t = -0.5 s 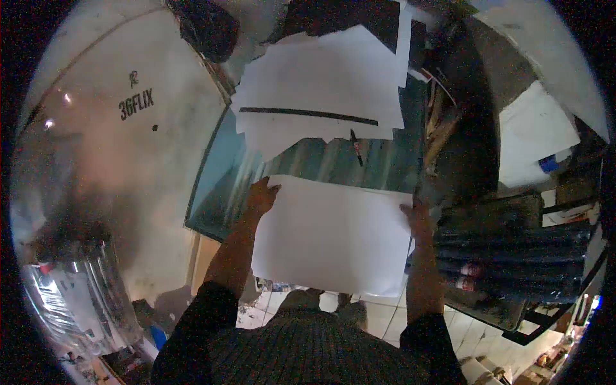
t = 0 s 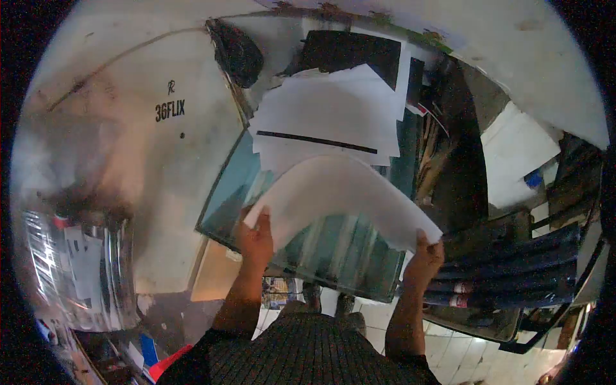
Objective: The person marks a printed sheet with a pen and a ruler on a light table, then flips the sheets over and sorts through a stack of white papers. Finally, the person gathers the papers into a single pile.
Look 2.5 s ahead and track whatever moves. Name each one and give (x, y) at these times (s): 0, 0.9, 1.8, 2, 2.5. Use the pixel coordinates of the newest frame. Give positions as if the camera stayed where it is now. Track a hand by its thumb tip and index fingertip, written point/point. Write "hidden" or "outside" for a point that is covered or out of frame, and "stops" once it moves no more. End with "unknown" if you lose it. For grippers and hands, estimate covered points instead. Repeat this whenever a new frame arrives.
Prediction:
large white paper sheet: (339, 188) (254, 205) (234, 213) (234, 215) (231, 195)
dark pen: (354, 169) (354, 169) (354, 169) (354, 169) (386, 204)
left hand: (267, 208)/(263, 202) (235, 259)/(233, 256) (209, 259)/(214, 256) (205, 261)/(210, 263) (303, 169)/(299, 153)
right hand: (420, 232)/(425, 225) (314, 178)/(317, 162) (352, 210)/(356, 204) (354, 206)/(367, 196) (382, 212)/(386, 206)

